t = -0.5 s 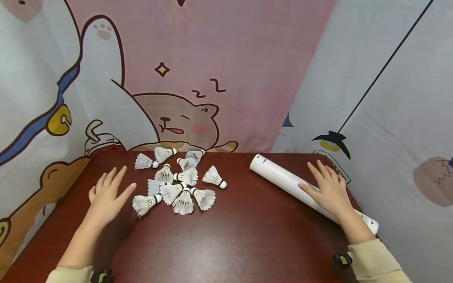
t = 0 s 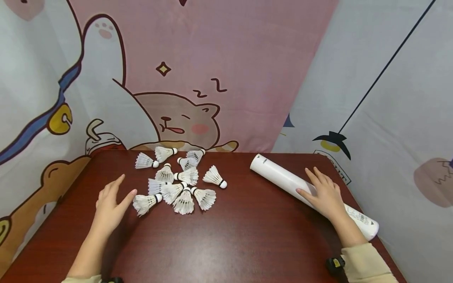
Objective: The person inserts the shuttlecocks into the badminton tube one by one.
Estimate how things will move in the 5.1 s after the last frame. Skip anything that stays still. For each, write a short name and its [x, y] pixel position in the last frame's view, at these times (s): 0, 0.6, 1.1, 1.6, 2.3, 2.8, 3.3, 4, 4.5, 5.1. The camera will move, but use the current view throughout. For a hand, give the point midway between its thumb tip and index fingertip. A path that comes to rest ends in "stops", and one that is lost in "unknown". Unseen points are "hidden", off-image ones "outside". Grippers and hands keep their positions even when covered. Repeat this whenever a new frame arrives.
white badminton tube: [310, 194] [310, 194] [310, 194] [310, 195] [311, 196] [311, 195] [308, 192] [304, 191] [300, 190] [296, 190]
white feather shuttlecock: [147, 203] [147, 203] [147, 203] [147, 203] [147, 203] [145, 199] [149, 192] [158, 182] [165, 175] [179, 171]
left hand: [133, 183] [135, 193] [140, 200] [142, 202] [142, 203] [141, 200] [144, 193] [152, 184] [158, 178] [172, 173]
right hand: [307, 179] [306, 183] [304, 184] [304, 188] [304, 190] [305, 189] [305, 188] [303, 190] [300, 191] [299, 192]

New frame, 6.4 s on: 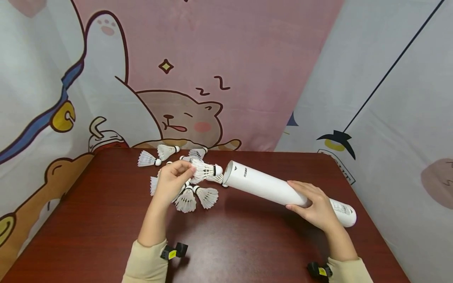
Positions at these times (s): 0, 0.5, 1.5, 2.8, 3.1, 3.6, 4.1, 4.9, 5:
white feather shuttlecock: [205, 171] [215, 173] [222, 177] hidden hidden hidden hidden hidden hidden
left hand: [199, 170] [211, 172] [227, 178] [225, 177] [212, 171] [186, 165] [166, 168] [154, 176] [154, 177]

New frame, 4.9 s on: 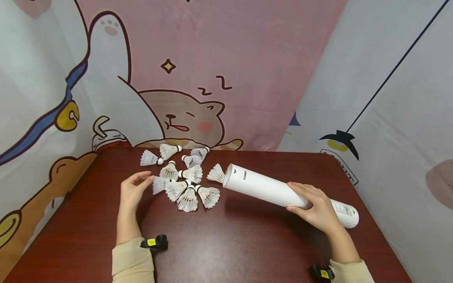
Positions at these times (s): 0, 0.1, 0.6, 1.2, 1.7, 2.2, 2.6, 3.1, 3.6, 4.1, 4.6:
white plastic shuttlecock: [160, 185] [160, 185] [160, 185] [160, 185] [161, 183] [162, 180] [164, 177] [170, 173] [183, 171] [197, 173] [210, 175]
left hand: [156, 175] [156, 176] [157, 178] [159, 180] [160, 181] [158, 179] [157, 174] [164, 170] [178, 170] [192, 171] [205, 174]

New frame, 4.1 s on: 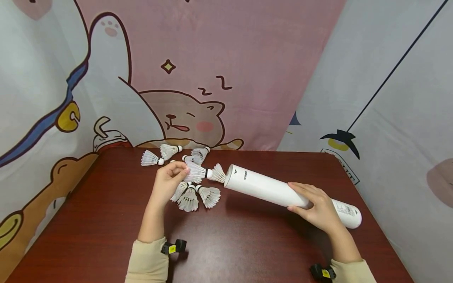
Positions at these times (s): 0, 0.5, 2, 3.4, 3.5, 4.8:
white plastic shuttlecock: [197, 173] [210, 175] [222, 180] hidden hidden hidden
left hand: [193, 171] [206, 174] [225, 182] [231, 185] [231, 184] [187, 169]

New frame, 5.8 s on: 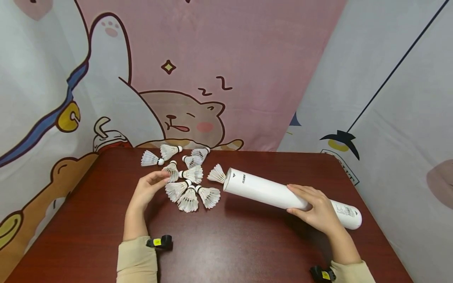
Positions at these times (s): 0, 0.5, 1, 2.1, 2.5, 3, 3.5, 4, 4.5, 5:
white feather shuttlecock: [177, 189] [177, 189] [177, 189] [175, 186] [178, 182] [186, 180] [195, 180] [204, 180] [211, 181] [218, 183]
left hand: [172, 178] [173, 182] [174, 184] [170, 182] [172, 179] [180, 176] [189, 175] [197, 176] [206, 176] [214, 179]

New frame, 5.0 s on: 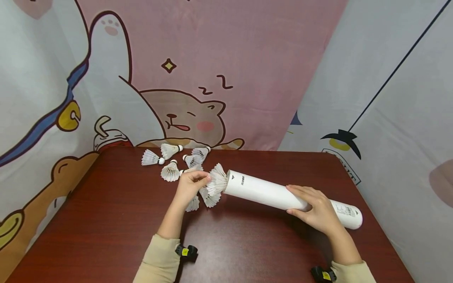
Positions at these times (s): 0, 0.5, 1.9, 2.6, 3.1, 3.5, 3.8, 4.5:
left hand: [215, 178] [220, 180] [231, 184] [232, 183] [224, 178] [210, 176] [202, 177] [194, 189]

